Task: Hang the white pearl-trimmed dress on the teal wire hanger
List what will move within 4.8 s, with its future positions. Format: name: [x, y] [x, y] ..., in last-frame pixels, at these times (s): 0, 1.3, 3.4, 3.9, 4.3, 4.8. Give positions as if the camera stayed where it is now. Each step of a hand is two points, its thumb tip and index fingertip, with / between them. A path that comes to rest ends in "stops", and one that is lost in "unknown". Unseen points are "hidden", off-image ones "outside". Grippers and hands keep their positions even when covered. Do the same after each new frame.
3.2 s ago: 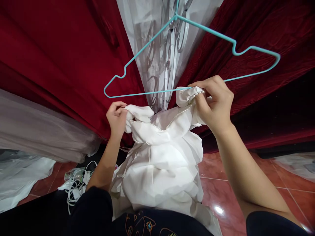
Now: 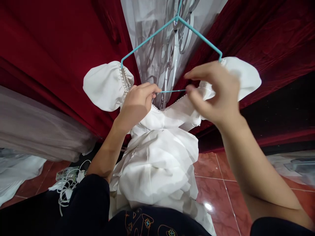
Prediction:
white pearl-trimmed dress: [158, 149] [160, 153] [161, 149] [162, 156] [160, 157] [160, 152]
teal wire hanger: [173, 59] [171, 59] [169, 59] [182, 58] stops
left hand: [151, 94]/[161, 96] [130, 104]/[137, 102] [133, 95]/[145, 94] [142, 96]/[152, 95] [134, 109]/[139, 106] [78, 60]/[77, 60]
right hand: [189, 88]/[185, 77] [171, 97]/[166, 92] [238, 78]/[231, 77] [216, 92]/[202, 82] [202, 94]/[188, 90] [200, 96]/[187, 91]

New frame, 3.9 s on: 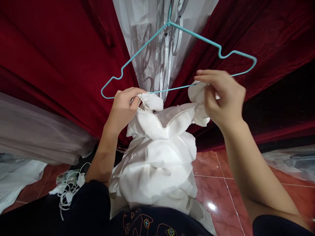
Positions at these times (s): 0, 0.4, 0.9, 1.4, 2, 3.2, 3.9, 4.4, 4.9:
white pearl-trimmed dress: [158, 156] [157, 157] [156, 152] [158, 154] [157, 151] [156, 148] [158, 149] [159, 147] [156, 147]
teal wire hanger: [173, 60] [175, 60] [174, 62] [178, 61] [177, 61] [175, 60] [168, 62] [164, 61] [160, 63]
left hand: [137, 98]/[148, 96] [130, 110]/[135, 107] [74, 64]/[73, 65] [122, 87]/[108, 84] [120, 71]/[107, 53] [115, 49]/[113, 46] [152, 95]/[166, 94] [151, 95]/[165, 94] [148, 98]/[163, 97]
right hand: [208, 92]/[194, 83] [195, 94]/[181, 90] [193, 96]/[180, 91] [194, 96]/[180, 91] [191, 96]/[178, 92] [191, 95]/[178, 91] [215, 96]/[208, 87] [246, 66]/[262, 46] [214, 46]/[215, 33]

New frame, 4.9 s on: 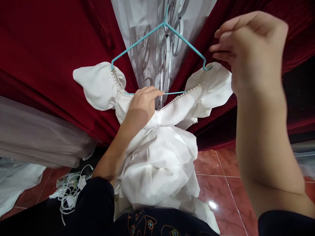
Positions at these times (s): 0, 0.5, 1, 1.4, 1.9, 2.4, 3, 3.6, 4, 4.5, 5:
white pearl-trimmed dress: [158, 147] [160, 147] [161, 145] [156, 146] [155, 142] [153, 139] [156, 142] [160, 138] [165, 140] [163, 140] [161, 141]
teal wire hanger: [161, 64] [161, 64] [165, 65] [167, 63] [169, 65] [166, 64] [163, 65] [161, 67] [160, 66] [156, 66] [154, 66]
left hand: [150, 99]/[164, 97] [151, 99]/[163, 97] [156, 98]/[168, 98] [163, 98]/[174, 97] [126, 83]/[116, 69] [82, 83]/[89, 87] [120, 111]/[112, 113] [131, 95]/[145, 99] [125, 91]/[139, 106] [123, 89]/[137, 104] [122, 88]/[135, 103]
right hand: [214, 47]/[215, 35] [213, 72]/[213, 45] [179, 94]/[172, 93] [182, 94]/[178, 89] [186, 92]/[179, 97] [183, 94]/[179, 91] [182, 93]/[178, 95] [184, 91]/[179, 94] [204, 88]/[233, 72] [228, 74]/[220, 79] [217, 66]/[222, 81]

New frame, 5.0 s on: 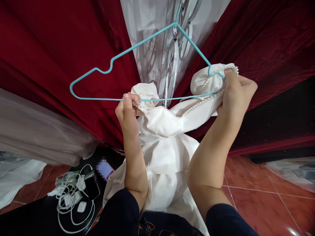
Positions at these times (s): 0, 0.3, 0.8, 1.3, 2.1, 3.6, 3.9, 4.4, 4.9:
white pearl-trimmed dress: [163, 146] [164, 146] [162, 153] [158, 151] [159, 152] [170, 144] [169, 145] [161, 146] [160, 144]
teal wire hanger: [160, 69] [162, 70] [173, 69] [185, 67] [183, 68] [173, 70] [170, 71] [175, 69] [177, 67]
left hand: [126, 90]/[138, 105] [127, 91]/[141, 106] [136, 95]/[148, 106] [104, 107]/[95, 100] [105, 77]/[96, 60] [147, 92]/[141, 96] [149, 94]/[141, 97] [152, 98]/[145, 98] [133, 100]/[116, 86]
right hand: [226, 71]/[230, 86] [236, 83]/[234, 90] [178, 102]/[178, 97] [181, 102]/[179, 101] [179, 101]/[177, 101] unknown

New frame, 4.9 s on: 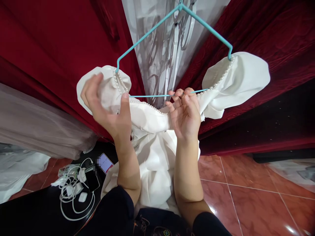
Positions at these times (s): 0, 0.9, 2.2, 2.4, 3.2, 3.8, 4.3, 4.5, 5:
white pearl-trimmed dress: [155, 141] [155, 143] [164, 143] [161, 144] [154, 149] [153, 146] [155, 145] [158, 144] [164, 144]
teal wire hanger: [176, 58] [173, 58] [156, 61] [164, 60] [193, 61] [194, 58] [192, 57] [187, 57] [178, 58]
left hand: [128, 94]/[108, 78] [122, 102]/[120, 99] [130, 96]/[126, 102] [133, 97]/[130, 101] [115, 105]/[114, 99] [101, 79]/[102, 75] [129, 74]/[134, 77] [141, 89]/[151, 95] [143, 87]/[139, 93]
right hand: [187, 95]/[187, 95] [189, 90]/[183, 95] [245, 62]/[233, 65] [236, 66]/[221, 67] [193, 99]/[195, 96] [200, 97]/[203, 95] [201, 95]/[201, 94] [199, 93]/[200, 94] [227, 103]/[231, 103]

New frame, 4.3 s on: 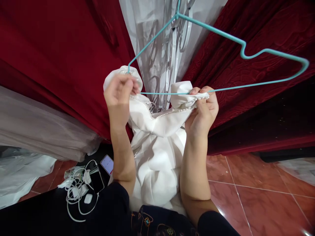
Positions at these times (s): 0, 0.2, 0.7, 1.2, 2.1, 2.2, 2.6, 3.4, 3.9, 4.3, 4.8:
white pearl-trimmed dress: [157, 146] [160, 145] [166, 144] [168, 138] [163, 143] [161, 142] [154, 144] [151, 139] [156, 144] [162, 145] [164, 142]
teal wire hanger: [190, 59] [185, 59] [177, 61] [170, 60] [164, 63] [165, 66] [161, 77] [179, 60] [172, 59] [164, 60] [162, 61]
left hand: [130, 78]/[135, 80] [142, 91]/[151, 96] [144, 90]/[140, 96] [142, 89]/[137, 94] [138, 87]/[138, 94] [138, 89]/[139, 94] [141, 96]/[142, 95] [93, 68]/[99, 69] [134, 101]/[132, 95] [138, 97]/[141, 101] [132, 94]/[134, 98]
right hand: [200, 95]/[201, 94] [199, 93]/[199, 94] [228, 102]/[231, 102] [285, 66]/[291, 76] [226, 51]/[231, 54] unknown

